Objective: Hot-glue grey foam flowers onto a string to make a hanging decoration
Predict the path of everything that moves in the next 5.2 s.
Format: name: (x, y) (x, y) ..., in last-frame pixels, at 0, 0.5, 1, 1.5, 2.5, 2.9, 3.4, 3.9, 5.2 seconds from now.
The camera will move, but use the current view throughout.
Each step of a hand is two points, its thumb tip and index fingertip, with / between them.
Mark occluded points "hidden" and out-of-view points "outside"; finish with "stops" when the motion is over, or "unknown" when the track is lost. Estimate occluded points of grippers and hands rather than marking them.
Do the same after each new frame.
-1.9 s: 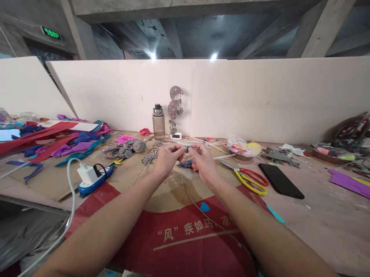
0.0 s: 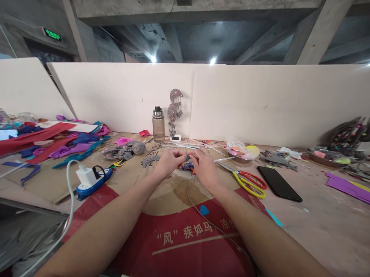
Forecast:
blue hot glue gun: (187, 166) (187, 166) (187, 166) (187, 166) (187, 166) (187, 166) (187, 166) hidden (191, 147)
small teal and grey foam piece on a string: (187, 157) (188, 160) (188, 161) (187, 160) (187, 155) (187, 157) (172, 143) (172, 140) (174, 144)
left hand: (189, 157)/(186, 160) (186, 162)/(187, 163) (187, 164)/(189, 164) (185, 163)/(185, 165) (187, 155)/(185, 158) (189, 157)/(185, 160) (173, 142)/(170, 145) (173, 140)/(170, 144) (175, 143)/(173, 149)
right hand: (192, 155)/(187, 157) (190, 157)/(188, 161) (192, 159)/(189, 160) (191, 159)/(188, 159) (189, 156)/(189, 158) (190, 159)/(191, 162) (187, 166)/(187, 172) unknown

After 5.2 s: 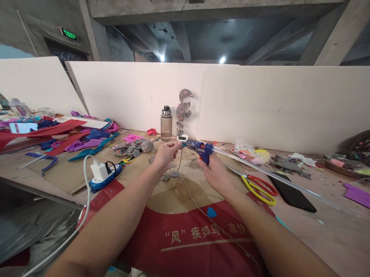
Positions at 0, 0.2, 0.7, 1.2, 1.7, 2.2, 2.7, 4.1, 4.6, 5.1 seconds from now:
blue hot glue gun: (201, 148) (201, 149) (200, 149) (201, 149) (201, 149) (205, 147) (201, 164) (198, 166) stops
small teal and grey foam piece on a string: (183, 145) (181, 144) (182, 144) (181, 143) (182, 145) (179, 142) (187, 147) (194, 152) (198, 156) (195, 157)
left hand: (184, 143)/(181, 149) (183, 143)/(180, 149) (183, 144)/(181, 149) (183, 142)/(179, 148) (185, 144)/(181, 150) (181, 142)/(177, 146) (186, 148)/(185, 150) (194, 153)/(191, 155) (198, 157)/(197, 157) (194, 159)/(192, 161)
right hand: (200, 159)/(199, 154) (200, 159)/(200, 153) (200, 159)/(199, 152) (200, 159)/(200, 153) (200, 159)/(199, 155) (201, 157)/(201, 152) (203, 163)/(207, 166) (196, 153)/(197, 153) (201, 157)/(201, 159) (197, 158)/(197, 161)

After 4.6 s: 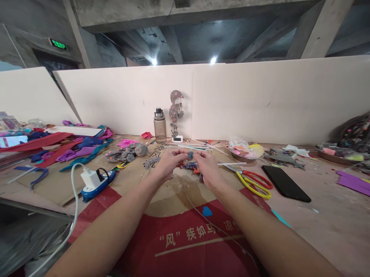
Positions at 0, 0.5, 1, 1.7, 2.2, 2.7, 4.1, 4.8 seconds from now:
blue hot glue gun: (191, 165) (191, 165) (191, 165) (191, 165) hidden hidden (191, 149) (191, 149)
small teal and grey foam piece on a string: (190, 155) (188, 157) (187, 156) (190, 159) (172, 147) (170, 141) (173, 144) (173, 144)
left hand: (190, 156)/(190, 156) (187, 159)/(185, 161) (186, 156)/(184, 158) (191, 162)/(191, 163) (173, 146)/(172, 149) (170, 142)/(168, 144) (176, 144)/(173, 148) (175, 143)/(173, 147)
right hand: (194, 156)/(194, 159) (190, 157)/(190, 161) (190, 157)/(188, 158) (194, 160)/(193, 163) (186, 166)/(184, 171) unknown

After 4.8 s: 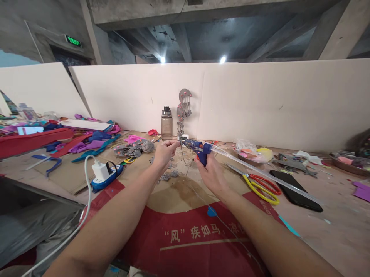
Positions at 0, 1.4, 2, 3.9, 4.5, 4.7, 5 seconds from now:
blue hot glue gun: (199, 148) (197, 166) (197, 166) (197, 166) (200, 168) (201, 168) (208, 144)
small teal and grey foam piece on a string: (180, 142) (194, 149) (195, 151) (164, 136) (173, 136) stops
left hand: (182, 141)/(180, 146) (192, 150)/(192, 151) (193, 150)/(192, 154) (165, 136)/(163, 138) (173, 137)/(172, 138) stops
right hand: (198, 158)/(198, 153) (194, 153)/(199, 148) (199, 151)/(199, 154) (178, 176)/(177, 184) (206, 176)/(207, 177) (207, 176)/(209, 177) (206, 157)/(207, 152)

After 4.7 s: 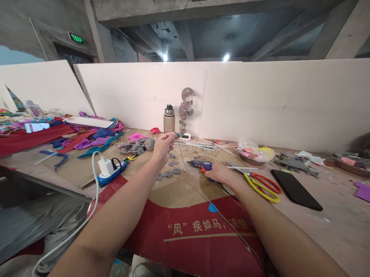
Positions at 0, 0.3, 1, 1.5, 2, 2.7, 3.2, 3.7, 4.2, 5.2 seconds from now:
blue hot glue gun: (203, 165) (211, 142) (202, 143) (201, 144) (200, 143) (200, 144) (200, 144) (205, 159) (204, 160) (202, 161)
small teal and grey foam piece on a string: (177, 135) (177, 136) (181, 138) (182, 139) (181, 140) (181, 139) (180, 139) (188, 143) (194, 148) (199, 149)
left hand: (177, 136)/(175, 137) (177, 136)/(175, 138) (182, 140)/(179, 141) (183, 141)/(180, 143) (183, 141)/(179, 144) (181, 139)/(177, 143) (180, 138)/(176, 141) (187, 142)/(185, 145) (192, 148)/(192, 148) (200, 150)/(197, 152)
right hand: (208, 174)/(211, 175) (209, 155)/(209, 151) (202, 156)/(200, 149) (202, 155)/(200, 148) (201, 156)/(200, 148) (201, 157)/(200, 147) (201, 157)/(200, 149) (208, 165)/(213, 168) (195, 152)/(201, 150) (200, 150)/(201, 152)

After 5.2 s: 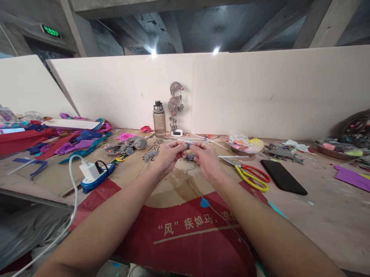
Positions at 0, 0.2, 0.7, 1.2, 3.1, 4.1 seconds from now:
blue hot glue gun: (190, 157) (190, 157) (190, 157) (190, 157) (203, 149) (192, 135)
small teal and grey foam piece on a string: (188, 145) (190, 148) (188, 151) (188, 150) (171, 132) (173, 133)
left hand: (189, 146)/(186, 149) (190, 148)/(189, 148) (190, 151)/(187, 153) (189, 149)/(186, 153) (170, 132)/(169, 137) (171, 133)/(171, 136)
right hand: (189, 146)/(191, 148) (192, 148)/(194, 151) (191, 152)/(191, 152) (191, 150)/(190, 151) (203, 156)/(202, 157) (192, 149)/(191, 147)

